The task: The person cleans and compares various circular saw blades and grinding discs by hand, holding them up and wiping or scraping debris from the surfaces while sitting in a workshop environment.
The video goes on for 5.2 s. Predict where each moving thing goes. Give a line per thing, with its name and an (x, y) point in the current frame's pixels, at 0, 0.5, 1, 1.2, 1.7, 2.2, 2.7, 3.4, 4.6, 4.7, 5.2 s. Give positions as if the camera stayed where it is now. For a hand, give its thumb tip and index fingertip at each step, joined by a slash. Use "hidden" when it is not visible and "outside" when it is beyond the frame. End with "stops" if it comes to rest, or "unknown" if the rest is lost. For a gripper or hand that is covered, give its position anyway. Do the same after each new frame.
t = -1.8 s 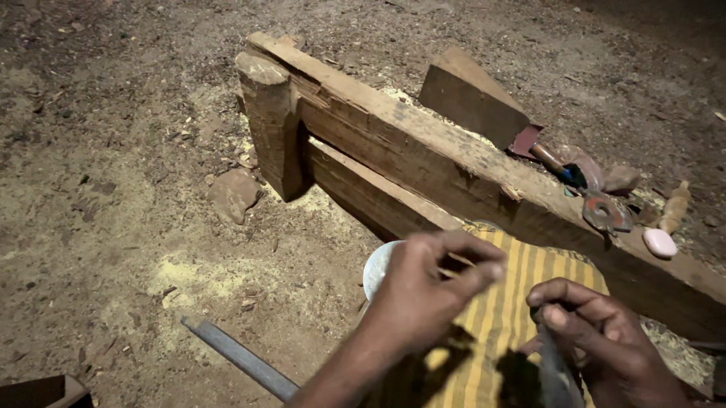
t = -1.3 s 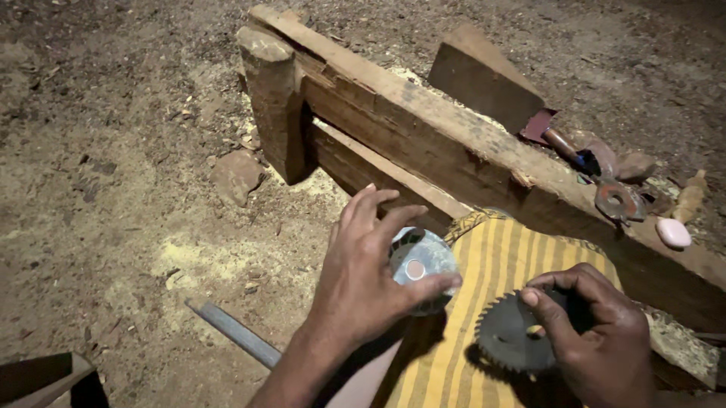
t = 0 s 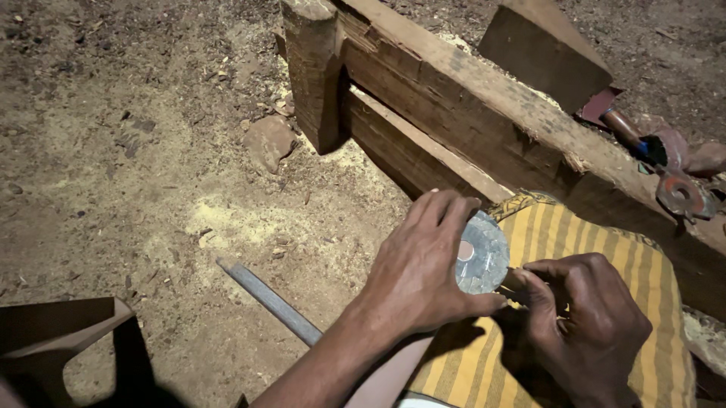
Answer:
left hand: (490, 303)/(463, 198) (485, 304)/(487, 207) (488, 306)/(486, 211) stops

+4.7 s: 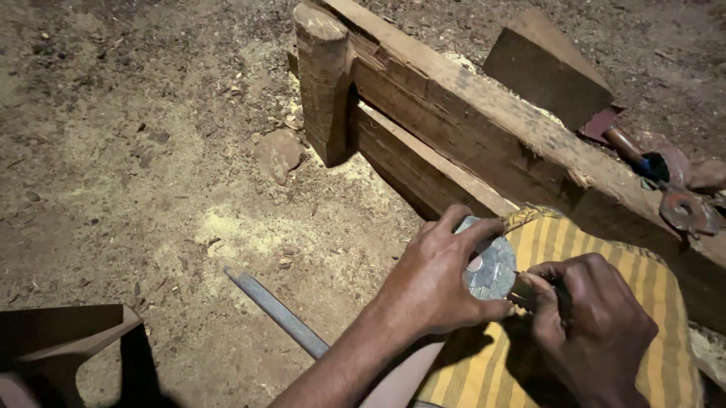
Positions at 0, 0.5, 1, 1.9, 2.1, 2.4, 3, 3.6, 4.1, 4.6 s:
right hand: (536, 278)/(543, 276) (546, 277)/(560, 277) (541, 272)/(556, 276) (550, 281)/(555, 277) (549, 282)/(554, 279) (547, 282)/(553, 282) (548, 281)/(556, 281) (554, 285)/(554, 280) stops

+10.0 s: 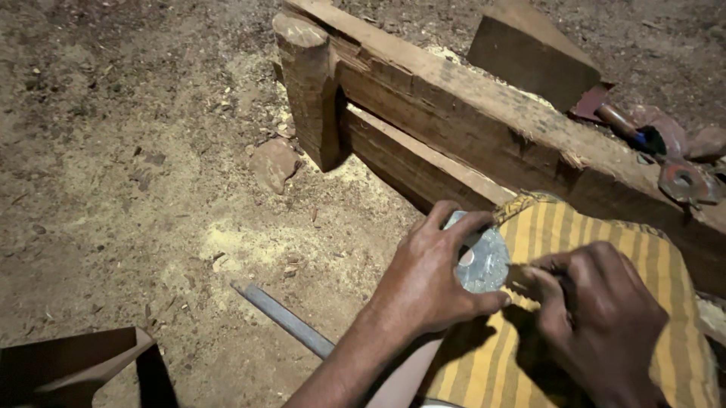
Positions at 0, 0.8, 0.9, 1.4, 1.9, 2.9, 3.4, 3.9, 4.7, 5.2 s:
right hand: (540, 273)/(546, 268) (543, 278)/(546, 272) (542, 278)/(544, 272) (542, 276)/(546, 270) (545, 277)/(548, 271) (544, 278)/(551, 271) (544, 278)/(548, 272) (544, 279)/(550, 273) (542, 276)/(551, 270) (556, 283)/(558, 272)

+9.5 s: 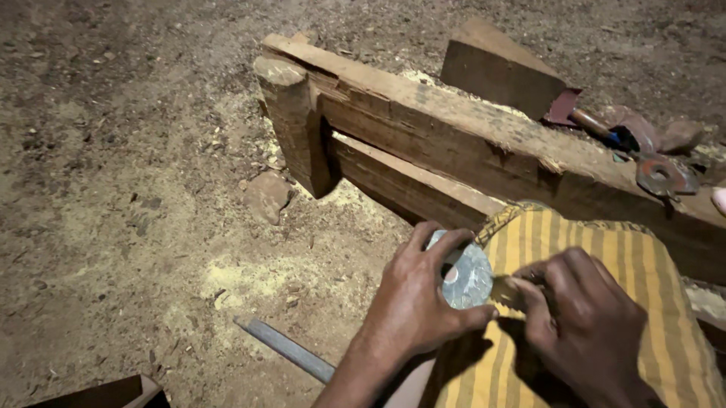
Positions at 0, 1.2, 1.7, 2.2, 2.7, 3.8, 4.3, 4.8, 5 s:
right hand: (526, 285)/(530, 280) (527, 287)/(532, 273) (520, 281)/(535, 276) (531, 278)/(543, 272) (528, 283)/(537, 278) stops

